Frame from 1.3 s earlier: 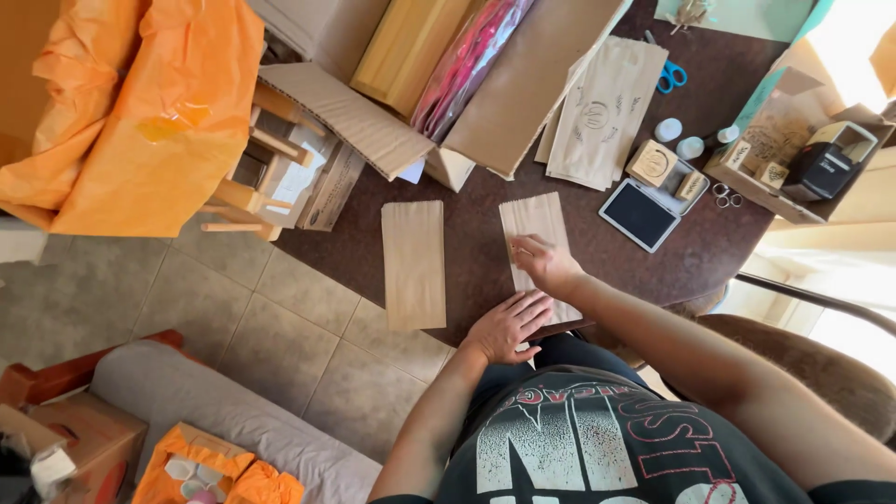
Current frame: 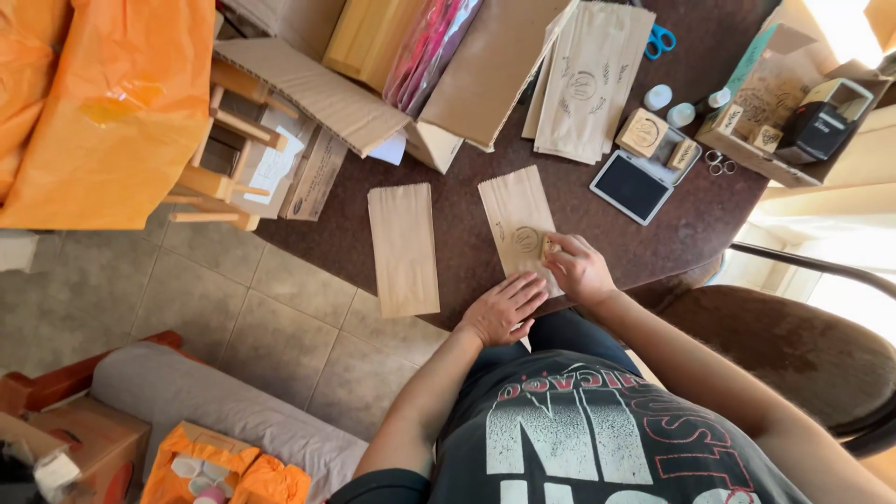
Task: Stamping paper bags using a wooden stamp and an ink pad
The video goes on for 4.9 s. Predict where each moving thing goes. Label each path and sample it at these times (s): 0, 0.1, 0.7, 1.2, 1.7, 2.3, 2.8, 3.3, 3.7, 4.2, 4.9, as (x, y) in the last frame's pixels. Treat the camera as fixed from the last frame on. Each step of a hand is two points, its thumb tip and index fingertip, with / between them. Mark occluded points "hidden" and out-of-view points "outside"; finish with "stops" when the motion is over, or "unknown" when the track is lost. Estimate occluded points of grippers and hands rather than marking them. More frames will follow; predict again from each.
small wooden word stamp: (549, 248) (548, 245) (662, 144) stops
small wooden leaf stamp: (682, 154) (682, 154) (682, 154) (685, 156) (634, 181) (551, 218) (536, 217) (666, 176) (668, 156) stops
small pale wooden sprig stamp: (729, 119) (729, 119) (729, 119) (729, 119) (729, 119) (729, 119) (729, 119) (729, 119) (729, 119) (740, 117) (756, 113)
left hand: (535, 320)/(549, 292) (535, 320)/(549, 293) (537, 314)/(551, 288) (537, 312)/(553, 287) (531, 316)/(545, 280) stops
right hand: (543, 259)/(548, 258) (542, 260)/(548, 259) (654, 163)/(692, 108) (672, 172)/(688, 145) (622, 191)/(636, 173) (551, 224)/(553, 215) (533, 227)/(535, 221) (650, 183)/(666, 169) (685, 162)/(689, 146) (722, 121)/(726, 111) (755, 117)/(766, 111)

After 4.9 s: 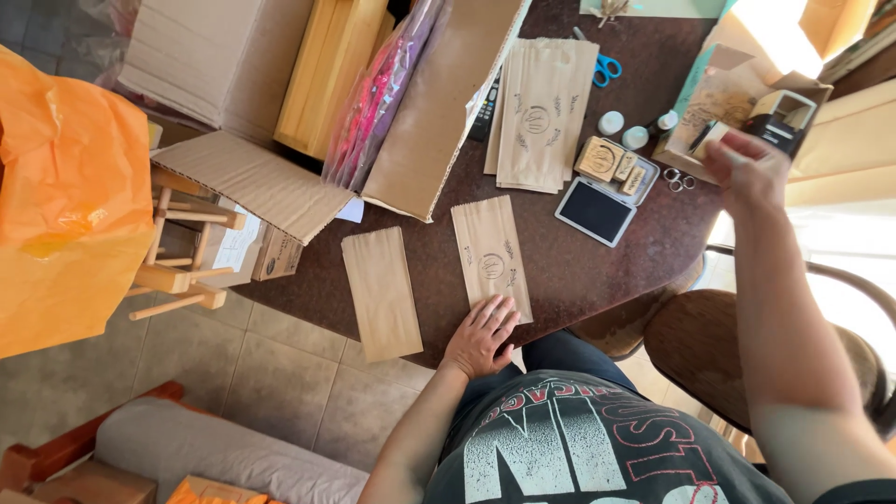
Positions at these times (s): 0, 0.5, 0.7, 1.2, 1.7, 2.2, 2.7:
small pale wooden sprig stamp: (708, 140) (592, 211) (592, 207) (481, 285) (518, 260) (650, 189) (651, 186)
left hand: (513, 345)/(520, 314) (510, 348)/(519, 315) (510, 350)/(519, 317) (494, 375)/(503, 344) (496, 376)/(503, 345) (499, 371)/(504, 338) (505, 380)/(506, 339)
right hand: (708, 143)/(719, 135) (588, 217)/(593, 214) (591, 214)/(593, 211) (484, 293)/(487, 292) (531, 272)/(529, 266) (638, 188)/(650, 181) (521, 316)/(529, 309)

